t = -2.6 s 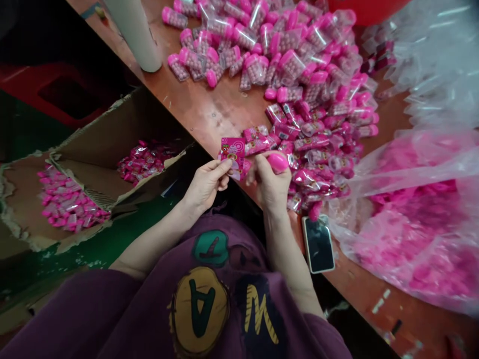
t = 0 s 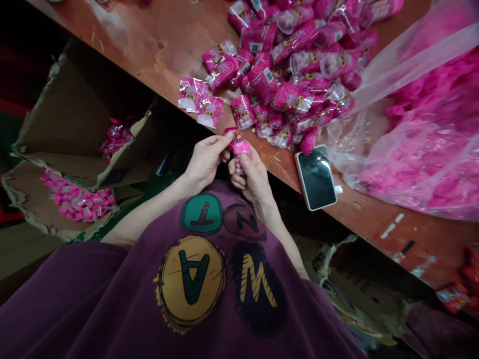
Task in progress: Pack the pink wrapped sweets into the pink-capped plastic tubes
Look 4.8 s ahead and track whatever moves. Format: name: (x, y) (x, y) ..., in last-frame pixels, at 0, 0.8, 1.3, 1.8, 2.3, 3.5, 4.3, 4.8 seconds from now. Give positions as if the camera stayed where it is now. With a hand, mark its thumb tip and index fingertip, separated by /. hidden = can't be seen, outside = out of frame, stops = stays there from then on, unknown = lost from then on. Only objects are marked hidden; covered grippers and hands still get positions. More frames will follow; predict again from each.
pink-capped tube of sweets: (241, 154) (235, 151) (232, 142) hidden hidden hidden hidden hidden
pink printed wrapper sleeve: (233, 139) (226, 130) (231, 139) hidden hidden hidden hidden hidden
pink-capped tube of sweets: outside outside outside outside outside outside outside (224, 18)
pink printed wrapper sleeve: (210, 111) (210, 111) (210, 111) (209, 109) (217, 124) (201, 87) (160, 52) (176, 66)
left hand: (236, 129)/(230, 145) (240, 137)/(234, 146) (244, 152)/(242, 163) (205, 110)/(202, 130) (210, 121)/(213, 134) (206, 78)/(206, 97) (165, 40)/(165, 69) (180, 46)/(177, 74)
right hand: (238, 151)/(237, 140) (238, 157)/(241, 139) (239, 150)/(236, 139) (257, 84)/(278, 39) (221, 135)/(217, 132) (216, 103)/(207, 99) outside (215, 20)/outside

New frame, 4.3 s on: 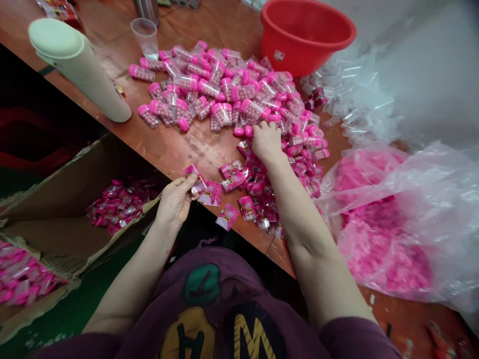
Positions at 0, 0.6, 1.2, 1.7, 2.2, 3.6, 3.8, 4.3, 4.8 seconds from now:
pink-capped tube of sweets: (261, 130) (240, 166) (248, 221) (240, 222) (244, 223) (252, 230) (254, 230) (248, 232) (248, 225)
pink printed wrapper sleeve: (195, 179) (208, 194) (232, 205) (235, 204) (240, 214) (237, 215) (239, 216) (244, 217) (244, 216)
left hand: (201, 174)/(193, 183) (214, 184)/(204, 192) (236, 190)/(230, 208) unknown
right hand: (257, 132)/(254, 131) (236, 168)/(237, 155) (246, 220)/(244, 209) (241, 222)/(238, 203) (233, 227)/(243, 201) (250, 232)/(254, 214) (246, 232)/(255, 215) (237, 234)/(254, 215) (250, 233)/(249, 213)

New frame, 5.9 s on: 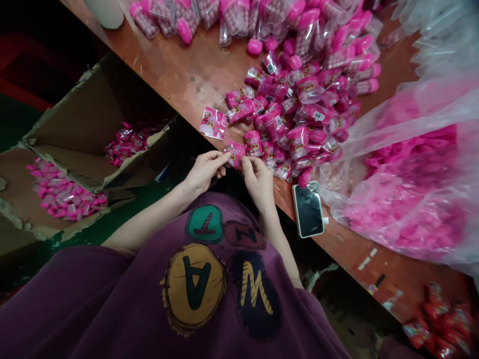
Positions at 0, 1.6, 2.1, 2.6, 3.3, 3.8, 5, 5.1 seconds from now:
pink-capped tube of sweets: (237, 16) outside (291, 115) (315, 169) (301, 173) (289, 174) (282, 171) (277, 170)
pink printed wrapper sleeve: (234, 154) (191, 87) (245, 109) (286, 147) (285, 154) (278, 156) (275, 147) (266, 147)
left hand: (234, 153)/(230, 163) (199, 87)/(190, 107) (246, 109)/(233, 121) (290, 135)/(274, 147) (289, 143)/(275, 157) (282, 146)/(267, 161) (283, 159)/(267, 170) (277, 157)/(262, 170)
right hand: (243, 158)/(240, 161) (232, 32)/(232, 24) (288, 117)/(284, 114) (310, 163)/(298, 163) (294, 169)/(292, 160) (286, 170)/(282, 162) (276, 173)/(275, 160) (273, 173)/(273, 159)

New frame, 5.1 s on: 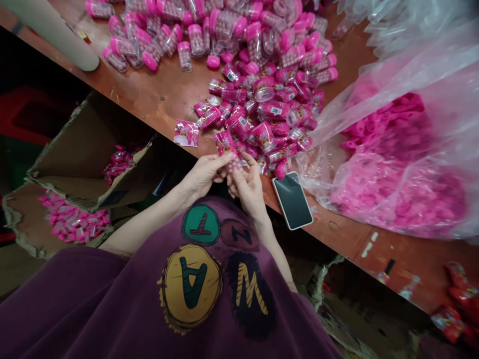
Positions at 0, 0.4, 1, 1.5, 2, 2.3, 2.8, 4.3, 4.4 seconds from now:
pink-capped tube of sweets: (235, 163) (230, 162) (225, 161) (227, 160) hidden hidden hidden hidden hidden
pink printed wrapper sleeve: (226, 145) (223, 144) (219, 147) (226, 156) hidden hidden hidden hidden hidden
pink-capped tube of sweets: (185, 56) (185, 56) (185, 56) (185, 56) (185, 56) (185, 56) (185, 56) (180, 81) (179, 81)
pink printed wrapper sleeve: (186, 134) (186, 134) (186, 134) (186, 134) (186, 134) (186, 133) (192, 127) (165, 113) (162, 114)
left hand: (238, 152)/(230, 167) (232, 149)/(226, 164) (229, 152)/(223, 164) (234, 164)/(225, 178) (192, 140)/(192, 157) (177, 133)/(175, 144) (187, 136)/(189, 141) (160, 108)/(167, 125) (158, 109)/(165, 127)
right hand: (236, 167)/(240, 154) (231, 167)/(237, 156) (227, 167)/(234, 157) (229, 170)/(234, 156) (238, 118)/(250, 96) (191, 155)/(196, 138) (192, 132)/(194, 135) (181, 77)/(183, 77) (181, 82)/(184, 80)

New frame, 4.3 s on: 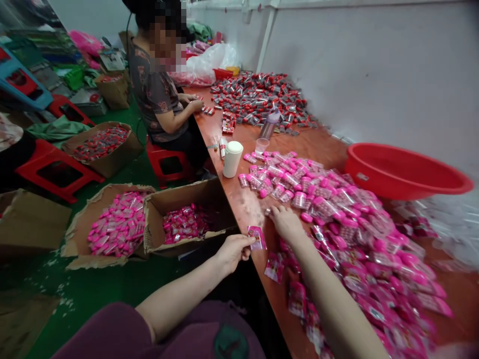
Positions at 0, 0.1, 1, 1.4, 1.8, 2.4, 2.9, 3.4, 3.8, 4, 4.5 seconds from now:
pink-capped tube of sweets: (269, 211) (269, 211) (299, 302) (315, 338) (309, 326) (300, 332) (306, 330) (296, 330) (301, 330) (300, 325) (294, 329)
pink printed wrapper sleeve: (257, 237) (256, 238) (285, 279) (290, 295) (293, 307) (276, 284) (276, 281) (271, 279) (275, 285) (276, 282) (272, 277)
left hand: (258, 236)/(250, 243) (258, 238)/(249, 244) (291, 274)/(280, 279) (295, 297)/(281, 295) (296, 316)/(281, 315) (278, 290)/(265, 288) (277, 282)/(269, 282) (271, 283)/(262, 281) (276, 287)/(268, 287) (276, 283)/(269, 285) (272, 276)/(265, 281)
right hand: (274, 213)/(272, 211) (272, 215)/(272, 213) (289, 301)/(290, 287) (311, 318)/(307, 311) (293, 313)/(300, 303) (304, 329)/(296, 308) (321, 334)/(311, 309) (302, 326)/(296, 306) (320, 327)/(293, 311) (313, 323)/(290, 313) (309, 327)/(288, 312)

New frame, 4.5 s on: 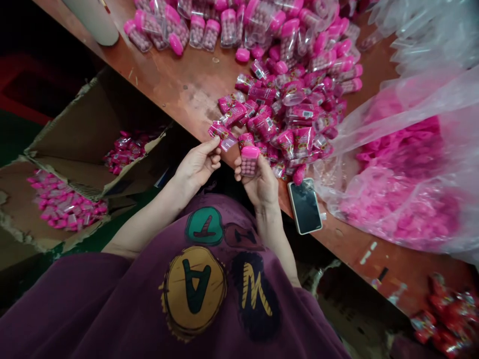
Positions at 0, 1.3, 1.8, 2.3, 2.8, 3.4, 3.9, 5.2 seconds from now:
pink-capped tube of sweets: (249, 161) (240, 162) (234, 157) (231, 159) (229, 159) (226, 160) stops
pink printed wrapper sleeve: (222, 136) (233, 142) (226, 138) (224, 140) (223, 140) (220, 142) (214, 144) (215, 146)
left hand: (222, 135)/(218, 144) (243, 151)/(235, 162) (237, 146)/(227, 156) (237, 148)/(227, 160) (233, 149)/(227, 163) (230, 153)/(229, 161) (227, 145)/(222, 159) (230, 153)/(225, 165)
right hand: (260, 151)/(244, 153) (242, 159)/(247, 145) (238, 165)/(242, 150) (235, 162)/(237, 153) (233, 165)/(238, 153) (230, 170)/(235, 156) (226, 171)/(232, 157) unknown

